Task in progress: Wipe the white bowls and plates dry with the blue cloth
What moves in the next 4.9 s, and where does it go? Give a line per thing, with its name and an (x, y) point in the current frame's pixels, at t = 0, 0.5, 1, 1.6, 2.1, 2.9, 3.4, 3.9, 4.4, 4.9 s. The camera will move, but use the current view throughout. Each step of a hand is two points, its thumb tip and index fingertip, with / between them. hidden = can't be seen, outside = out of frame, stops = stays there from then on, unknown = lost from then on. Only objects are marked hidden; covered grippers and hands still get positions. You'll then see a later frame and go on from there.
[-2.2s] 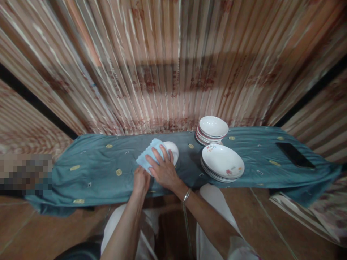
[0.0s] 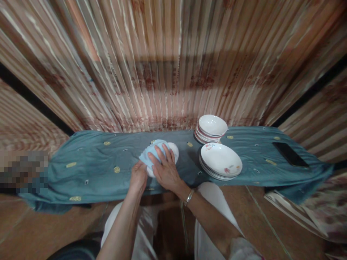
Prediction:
white floral plate: (163, 158) (157, 161) (158, 160) (157, 159) (152, 159) (157, 157) stops
light blue cloth: (153, 153) (168, 148) (162, 149) (162, 144) (165, 152) (151, 155) (164, 153) (159, 170) (152, 161) (148, 149)
left hand: (151, 160)/(150, 159) (142, 159)/(144, 161) (147, 160)/(151, 159) (148, 159)/(152, 158) (139, 160)/(144, 157) (145, 158)/(148, 158) (142, 157)/(146, 157) (141, 158)/(145, 157) (143, 157)/(146, 160) (139, 155)/(147, 152)
right hand: (154, 167)/(149, 154) (172, 152)/(171, 143) (163, 158)/(164, 144) (167, 149)/(166, 139) (164, 161)/(170, 150) (150, 170)/(151, 154) (166, 160)/(169, 149) (153, 185)/(162, 170) (150, 180)/(145, 169) (148, 156)/(146, 146)

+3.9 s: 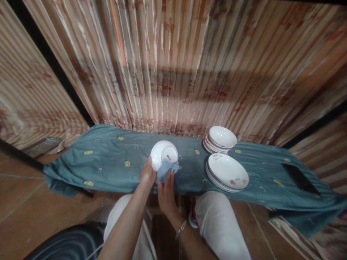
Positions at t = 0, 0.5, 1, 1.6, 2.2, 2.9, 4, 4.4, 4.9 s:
light blue cloth: (167, 170) (162, 160) (161, 148) (175, 146) (177, 153) (164, 172) (159, 148) (179, 145) (177, 155)
right hand: (159, 183)/(170, 171) (158, 177)/(155, 166) (160, 155)/(160, 145) (179, 146)/(176, 143) (179, 156)/(181, 152) (162, 174)/(164, 168) (160, 151)/(159, 143) (182, 145)/(178, 150) (178, 160)/(180, 155)

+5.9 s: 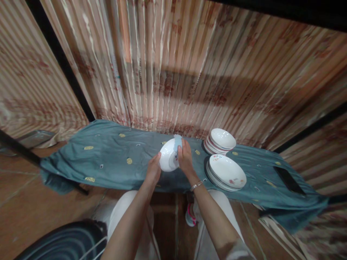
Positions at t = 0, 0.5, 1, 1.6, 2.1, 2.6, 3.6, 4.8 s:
white floral plate: (171, 155) (172, 154) (174, 155) (179, 151) (178, 151) (178, 149) (176, 154) (174, 161)
light blue cloth: (178, 144) (159, 154) (182, 150) (177, 150) (185, 144) (182, 159) (179, 172) (183, 173)
left hand: (162, 152)/(165, 153) (156, 152)/(161, 152) (165, 152)/(166, 153) (169, 149)/(171, 152) (170, 149)/(172, 150) (169, 146)/(170, 148) (179, 160)/(179, 162) (164, 166)/(162, 161)
right hand: (180, 147)/(182, 139) (163, 162)/(160, 150) (184, 152)/(186, 145) (175, 158)/(182, 147) (184, 152)/(190, 144) (186, 154)/(178, 153) (182, 157)/(176, 158) (182, 166)/(180, 174)

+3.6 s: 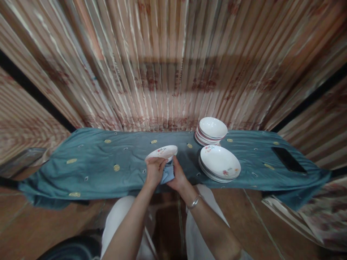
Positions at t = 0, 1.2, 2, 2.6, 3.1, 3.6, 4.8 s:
white floral plate: (162, 154) (163, 161) (163, 163) (163, 162) (164, 162) (162, 161) (184, 161)
light blue cloth: (168, 173) (171, 173) (164, 149) (159, 170) (163, 150) (155, 172) (187, 191)
left hand: (166, 160)/(167, 162) (152, 168)/(150, 163) (152, 172)/(152, 160) unknown
right hand: (170, 156)/(162, 158) (169, 167)/(169, 175) (161, 159)/(159, 154) (163, 175)/(162, 180) (161, 162)/(160, 163) (160, 175)/(154, 178) (198, 175)/(196, 166)

